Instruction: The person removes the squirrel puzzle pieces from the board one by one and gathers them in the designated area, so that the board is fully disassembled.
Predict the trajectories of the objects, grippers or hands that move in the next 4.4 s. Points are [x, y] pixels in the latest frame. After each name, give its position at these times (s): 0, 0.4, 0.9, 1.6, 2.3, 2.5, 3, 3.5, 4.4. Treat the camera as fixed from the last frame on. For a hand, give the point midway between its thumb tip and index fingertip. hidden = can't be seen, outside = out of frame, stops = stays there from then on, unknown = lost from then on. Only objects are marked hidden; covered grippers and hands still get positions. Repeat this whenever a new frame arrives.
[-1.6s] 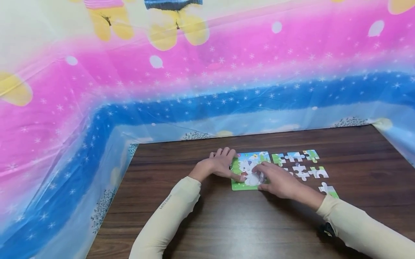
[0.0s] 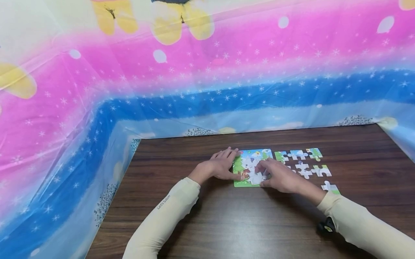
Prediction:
white puzzle piece with squirrel body: [256, 178] [257, 179] [292, 184] [309, 188] stops
green corner puzzle piece with brown acorn: [244, 176] [244, 176] [244, 176] [244, 176] [244, 176] [244, 176] [244, 176] [243, 177] [258, 177]
right hand: [252, 176] [254, 177] [284, 180] [301, 186] [280, 175] [268, 173] [241, 172] [239, 171] [253, 174]

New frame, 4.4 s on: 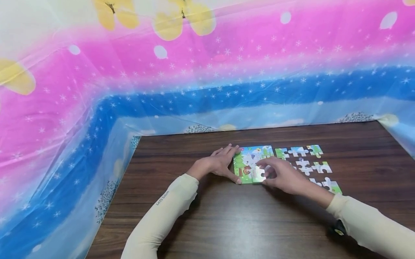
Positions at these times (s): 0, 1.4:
green corner puzzle piece with brown acorn: [259, 174] [291, 185]
right hand: [254, 171] [285, 174]

